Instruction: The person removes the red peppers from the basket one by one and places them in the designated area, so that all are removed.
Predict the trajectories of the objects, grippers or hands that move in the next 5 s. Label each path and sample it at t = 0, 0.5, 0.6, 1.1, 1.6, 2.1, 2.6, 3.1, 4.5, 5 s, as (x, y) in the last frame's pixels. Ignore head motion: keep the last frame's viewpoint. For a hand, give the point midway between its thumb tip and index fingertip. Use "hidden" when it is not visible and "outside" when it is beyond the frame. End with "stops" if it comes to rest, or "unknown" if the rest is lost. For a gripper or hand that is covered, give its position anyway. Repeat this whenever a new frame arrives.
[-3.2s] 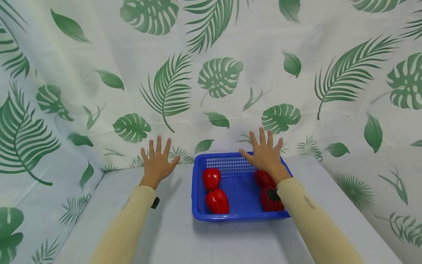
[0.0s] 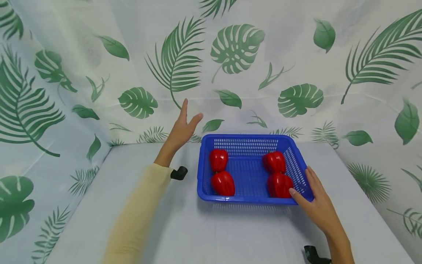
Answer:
red bell pepper: (219, 160) (219, 160) (219, 160) (219, 160) (222, 159) (225, 158) (227, 158) (231, 153) (205, 142) (189, 142)
left hand: (201, 107) (219, 119) (223, 123) (229, 138) (234, 148) (235, 153) (237, 152) (238, 147) (212, 135) (194, 136)

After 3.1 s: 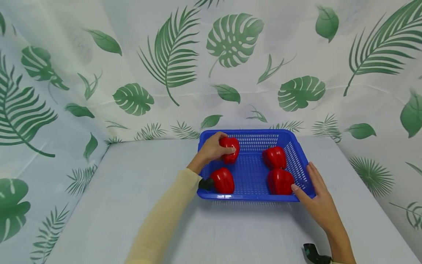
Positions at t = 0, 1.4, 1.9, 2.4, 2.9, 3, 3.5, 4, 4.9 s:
red bell pepper: (229, 150) (203, 139) (186, 140) (180, 151) (182, 156) stops
left hand: (237, 143) (210, 132) (191, 133) (185, 143) (187, 149) (187, 149) (183, 145) (189, 130) (229, 157)

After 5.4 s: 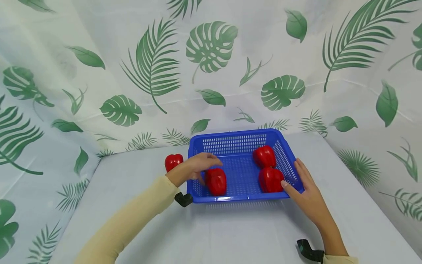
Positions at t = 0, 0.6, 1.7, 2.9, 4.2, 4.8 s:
red bell pepper: (216, 182) (218, 181) (218, 169) (172, 167) (165, 194) (166, 194)
left hand: (227, 162) (229, 172) (224, 159) (179, 156) (176, 183) (177, 183)

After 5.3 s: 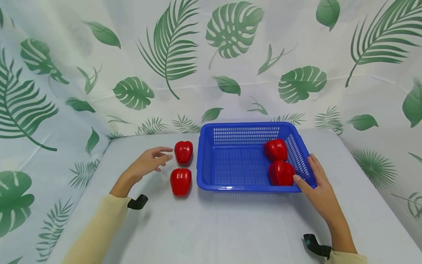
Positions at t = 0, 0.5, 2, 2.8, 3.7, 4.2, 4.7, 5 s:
left hand: (180, 153) (188, 130) (260, 119) (277, 132) (284, 142) (284, 146) (285, 142) (284, 138)

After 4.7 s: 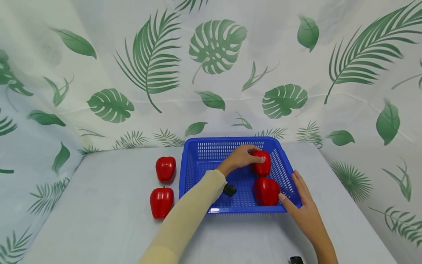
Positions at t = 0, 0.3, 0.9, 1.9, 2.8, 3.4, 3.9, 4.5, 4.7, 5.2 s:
red bell pepper: (261, 163) (260, 160) (249, 155) (211, 147) (164, 147) (138, 155) (130, 164) (131, 170) stops
left hand: (269, 156) (269, 152) (256, 146) (218, 137) (173, 135) (144, 140) (135, 150) (136, 157) stops

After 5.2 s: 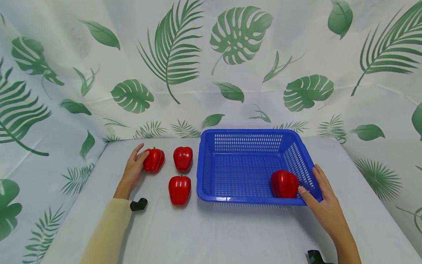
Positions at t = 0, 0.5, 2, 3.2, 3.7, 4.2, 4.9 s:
left hand: (152, 147) (140, 134) (190, 112) (249, 115) (275, 134) (292, 159) (296, 178)

